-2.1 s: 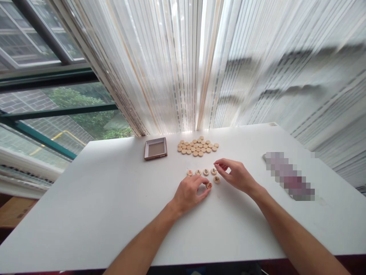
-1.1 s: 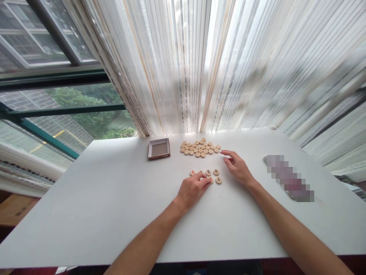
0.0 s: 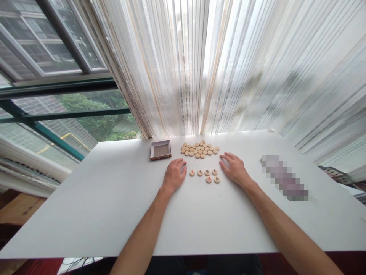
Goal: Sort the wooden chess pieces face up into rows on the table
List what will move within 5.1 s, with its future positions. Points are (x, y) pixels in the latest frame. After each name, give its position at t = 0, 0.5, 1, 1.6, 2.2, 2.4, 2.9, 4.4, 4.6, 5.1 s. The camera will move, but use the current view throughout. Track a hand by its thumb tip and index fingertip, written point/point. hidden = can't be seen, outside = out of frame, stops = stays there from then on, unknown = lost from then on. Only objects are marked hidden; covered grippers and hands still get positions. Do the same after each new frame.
round wooden chess piece with red character: (191, 154) (191, 154) (190, 156) (190, 158) (190, 158) (190, 158) (190, 158) (204, 170) (209, 166) (208, 167)
left hand: (185, 167)/(187, 163) (186, 160)/(188, 152) (187, 160)/(193, 154) (188, 161)/(191, 156) (187, 159)/(189, 153) (187, 159)/(188, 154) (186, 159)/(187, 156) (199, 168)/(200, 169) (184, 163)/(187, 161) (186, 166)/(192, 159)
right hand: (222, 162)/(220, 157) (222, 161)/(220, 157) (222, 161)/(220, 157) (222, 162)/(220, 157) (222, 161)/(220, 157) (222, 162)/(220, 157) (222, 162)/(220, 157) (209, 175)/(206, 167) (211, 172)/(207, 164) (211, 172)/(207, 164)

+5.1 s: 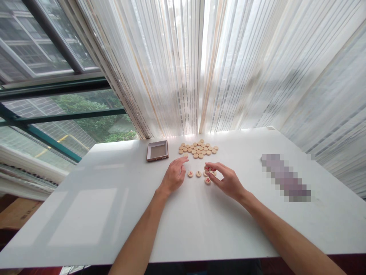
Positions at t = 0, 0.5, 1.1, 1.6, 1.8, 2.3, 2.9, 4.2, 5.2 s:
round wooden chess piece with red character: (207, 168) (203, 176) (202, 173) (203, 174) (202, 173) (204, 175) (205, 175) (205, 177) (201, 176)
left hand: (184, 167)/(190, 160) (203, 176)/(202, 173) (202, 174)/(202, 172) (203, 177)/(203, 172) (203, 177)/(203, 170) (205, 180)/(205, 172) (205, 180)/(205, 172) (207, 183)/(207, 175) (204, 178)/(204, 175)
right hand: (210, 173)/(205, 165) (207, 181)/(199, 171) (208, 177)/(204, 172) (207, 179)/(203, 171) (208, 178)/(203, 171) (207, 180)/(204, 174) (207, 181)/(205, 173) (206, 177)/(206, 176) (206, 182)/(202, 176)

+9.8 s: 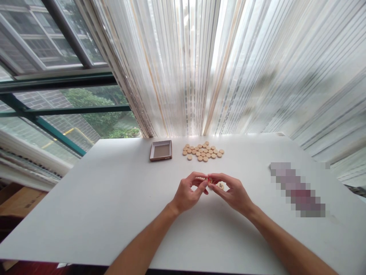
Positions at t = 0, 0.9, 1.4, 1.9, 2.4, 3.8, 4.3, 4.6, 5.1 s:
round wooden chess piece with red character: (209, 180) (209, 183) (209, 182) (205, 185) stops
left hand: (208, 183)/(207, 178) (213, 191)/(212, 183) (210, 188)/(209, 179) (204, 189)/(207, 182) (205, 191)/(206, 186) (203, 188)/(204, 187) (203, 188)/(204, 187) (205, 188)/(205, 185) (190, 170)/(193, 167)
right hand: (211, 186)/(209, 177) (211, 184)/(212, 183) (213, 181)/(208, 178) (219, 174)/(216, 173) (213, 188)/(211, 187) (216, 189)/(214, 189) (215, 188)/(214, 189) (214, 188)/(214, 187) (226, 168)/(221, 166)

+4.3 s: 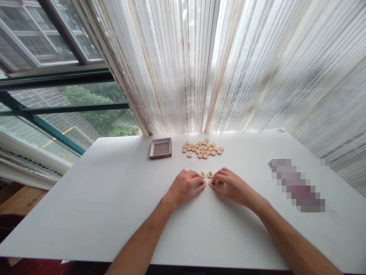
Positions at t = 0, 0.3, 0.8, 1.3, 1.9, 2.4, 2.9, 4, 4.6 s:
round wooden chess piece with red character: (205, 156) (205, 156) (205, 156) (205, 156) (204, 159) (206, 170) (206, 181) (204, 178) (205, 178)
left hand: (203, 185)/(204, 184) (205, 185)/(204, 182) (189, 167)/(193, 165) (202, 163)/(204, 159) (204, 161)/(206, 161) (205, 172)/(205, 167) (206, 184)/(207, 182) (206, 183)/(204, 176) (206, 184)/(205, 176)
right hand: (215, 185)/(213, 186) (214, 185)/(214, 184) (226, 165)/(221, 163) (222, 164)/(219, 160) (223, 164)/(220, 160) (217, 174)/(213, 164) (209, 187)/(203, 181) (211, 184)/(206, 176) (210, 183)/(206, 176)

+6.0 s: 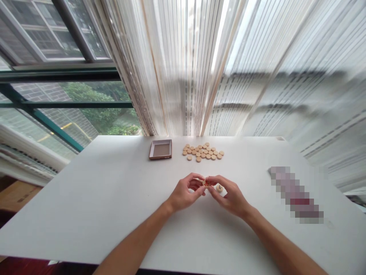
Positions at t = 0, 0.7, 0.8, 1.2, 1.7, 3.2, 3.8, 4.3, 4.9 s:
left hand: (207, 188)/(205, 180) (209, 193)/(208, 184) (209, 192)/(208, 183) (208, 189)/(206, 179) (207, 188)/(204, 181) (209, 190)/(207, 180) (210, 195)/(211, 187) (208, 191)/(208, 183) (208, 189)/(208, 180)
right hand: (210, 188)/(206, 182) (211, 186)/(208, 186) (212, 185)/(207, 183) (211, 189)/(207, 182) (208, 190)/(205, 184) (211, 188)/(208, 182) (210, 186)/(214, 188) (213, 185)/(211, 184) (212, 188)/(210, 183)

